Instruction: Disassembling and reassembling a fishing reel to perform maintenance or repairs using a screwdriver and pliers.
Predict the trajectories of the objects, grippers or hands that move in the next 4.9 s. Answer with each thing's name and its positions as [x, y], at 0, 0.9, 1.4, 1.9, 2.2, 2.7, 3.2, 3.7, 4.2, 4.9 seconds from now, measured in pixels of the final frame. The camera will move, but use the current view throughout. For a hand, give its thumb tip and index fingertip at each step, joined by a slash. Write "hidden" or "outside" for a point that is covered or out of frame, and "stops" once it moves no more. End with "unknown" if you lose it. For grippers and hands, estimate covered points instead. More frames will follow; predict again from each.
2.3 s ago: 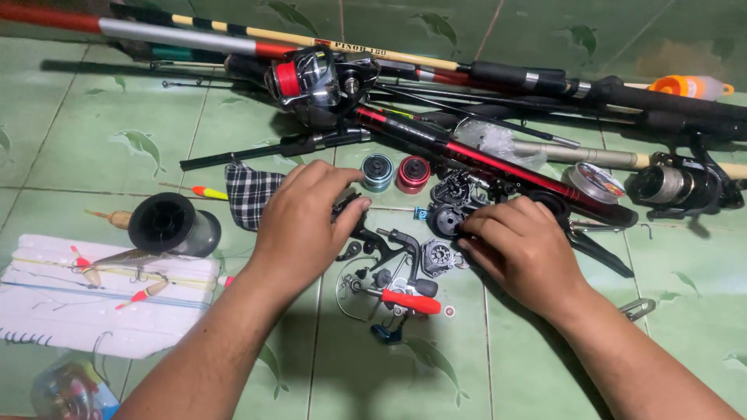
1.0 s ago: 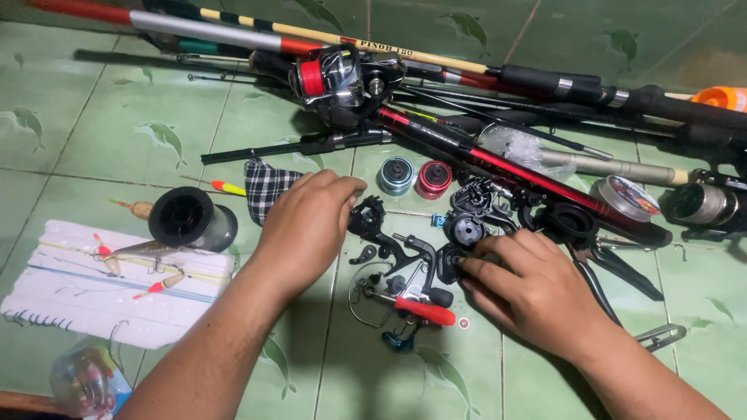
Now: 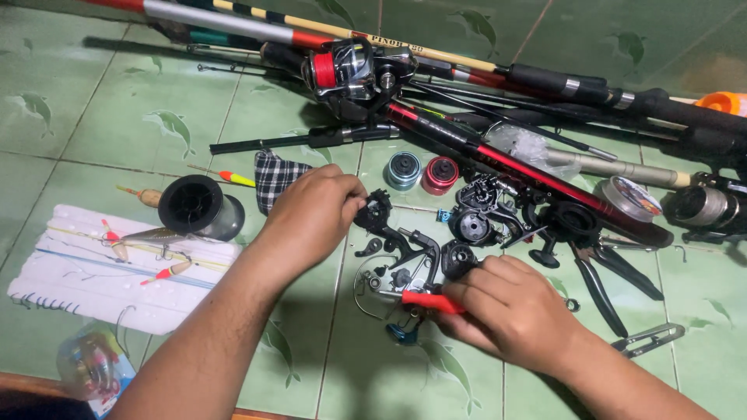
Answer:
red-handled screwdriver: [426, 301] [459, 249] [454, 246] [467, 252] stops
black reel body with foot: [376, 216] [378, 217] [379, 218] [375, 218] [374, 204] [378, 196] [384, 204] [409, 237] [429, 286] [435, 280]
thin metal reel shaft: [414, 276] [414, 276] [414, 276] [414, 276] [417, 281] [422, 289] [428, 298] [545, 227] [505, 300] [489, 297]
left hand: [355, 202]/[358, 204] [363, 195]/[371, 184] [377, 207]/[381, 194] [373, 208]/[383, 195] [375, 191]/[383, 174] [374, 172]/[381, 162] [381, 179]/[387, 170] [405, 223]/[425, 207] [407, 280]/[455, 264] [417, 286]/[458, 263]
right hand: [442, 312]/[446, 288] [473, 263]/[494, 257] [456, 280]/[472, 263] [425, 327]/[410, 307] [403, 322]/[408, 315] [397, 331]/[401, 319] [425, 347]/[426, 324] [599, 214]/[592, 207] [547, 311]/[555, 302] [514, 311]/[528, 305]

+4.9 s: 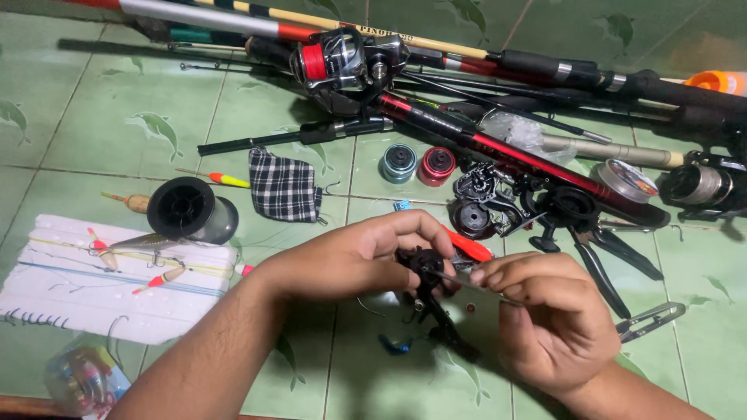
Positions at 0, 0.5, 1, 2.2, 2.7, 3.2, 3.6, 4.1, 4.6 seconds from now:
black reel body with foot: [425, 274] [425, 267] [420, 256] [410, 256] [374, 202] [388, 215] stops
thin metal reel shaft: [481, 288] [473, 246] [471, 233] [446, 236] [394, 176] [416, 187] [413, 182] [420, 193] [418, 197]
silver pinion gear: hidden hidden hidden hidden hidden hidden [435, 286] [465, 251] [458, 249]
left hand: [407, 281]/[448, 255] [417, 254]/[458, 238] [397, 234]/[447, 218] [395, 231]/[444, 221] [348, 184]/[395, 161] [371, 202]/[410, 184] [366, 197]/[406, 176] [382, 199]/[410, 184] [378, 200]/[394, 183]
right hand: [506, 301]/[520, 295] [513, 244]/[519, 237] [510, 231]/[508, 227] [483, 234]/[474, 241] [451, 306]/[447, 280] [434, 312]/[425, 302] [453, 315]/[442, 307] [476, 281]/[482, 265] [471, 269]/[475, 255]

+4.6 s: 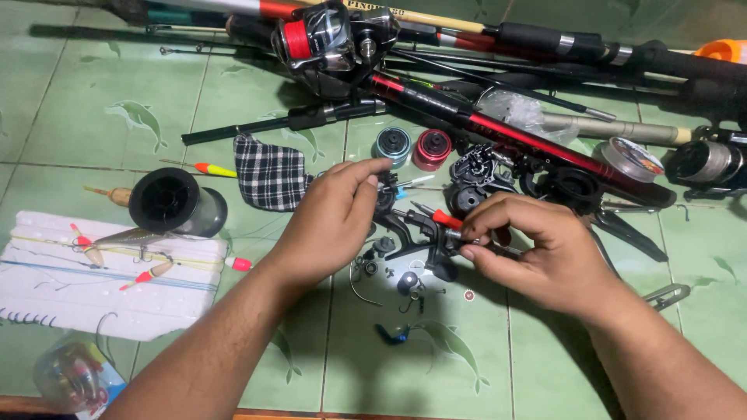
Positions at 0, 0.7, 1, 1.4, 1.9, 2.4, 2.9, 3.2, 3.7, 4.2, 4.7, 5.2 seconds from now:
silver pinion gear: [455, 234] [455, 249] [461, 252] [459, 256] [449, 245] [452, 243] [450, 242] [449, 242] [435, 240] hidden hidden hidden
small metal ball bearing: [472, 238] [472, 248] [471, 248] [468, 254] [477, 247] [494, 243] [519, 260] [530, 259] [498, 235] [485, 235] [466, 252] [445, 257]
left hand: [371, 186]/[388, 168] [456, 274]/[462, 241] [450, 264]/[459, 249] [452, 263]/[453, 252] [447, 259]/[448, 237] [444, 259]/[452, 236] [445, 260]/[446, 236] [445, 262]/[448, 240] [434, 254]/[445, 239] [436, 267]/[439, 242] [463, 265]/[458, 245] [444, 270]/[442, 251]
right hand: [469, 255]/[473, 240] [468, 265]/[474, 235] [474, 267]/[481, 230] [471, 273]/[477, 239] [478, 270]/[494, 237] [498, 264]/[522, 246] [539, 265]/[528, 241] [555, 256]/[532, 240] [512, 235]/[494, 219] [495, 245]/[491, 230] [479, 263]/[476, 248] [468, 298]/[459, 249]

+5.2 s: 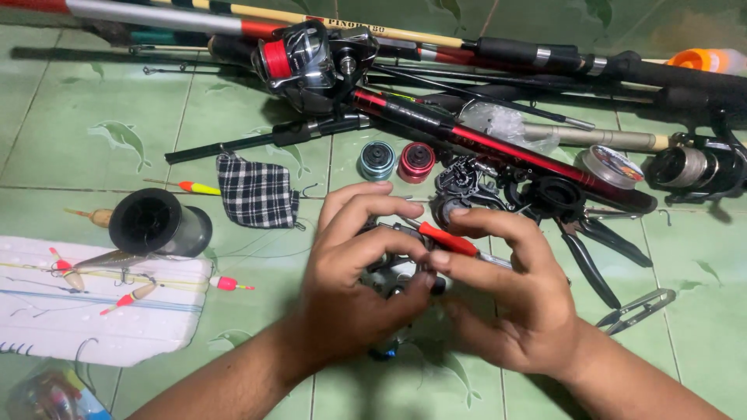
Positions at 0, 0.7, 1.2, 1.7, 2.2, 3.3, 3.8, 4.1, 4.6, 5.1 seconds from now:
small metal ball bearing: [426, 266] [420, 265] [420, 261] [414, 257] [422, 262] [427, 271] [461, 270] [470, 275] [457, 278] [442, 277]
left hand: [425, 279]/[422, 260] [419, 282]/[413, 266] [419, 282]/[415, 261] [421, 273]/[413, 259] [422, 279]/[417, 263] [430, 291]/[429, 273] [443, 299]/[452, 269] [446, 313]/[463, 272] [452, 306]/[449, 280] [438, 291]/[435, 273]
right hand: [451, 305]/[439, 257] [454, 312]/[461, 291] [449, 302]/[457, 248] [446, 314]/[463, 305] [439, 315]/[440, 245] [434, 286]/[426, 263] [450, 280]/[472, 257] [450, 286]/[484, 266] [435, 285]/[476, 272] [432, 286]/[448, 251]

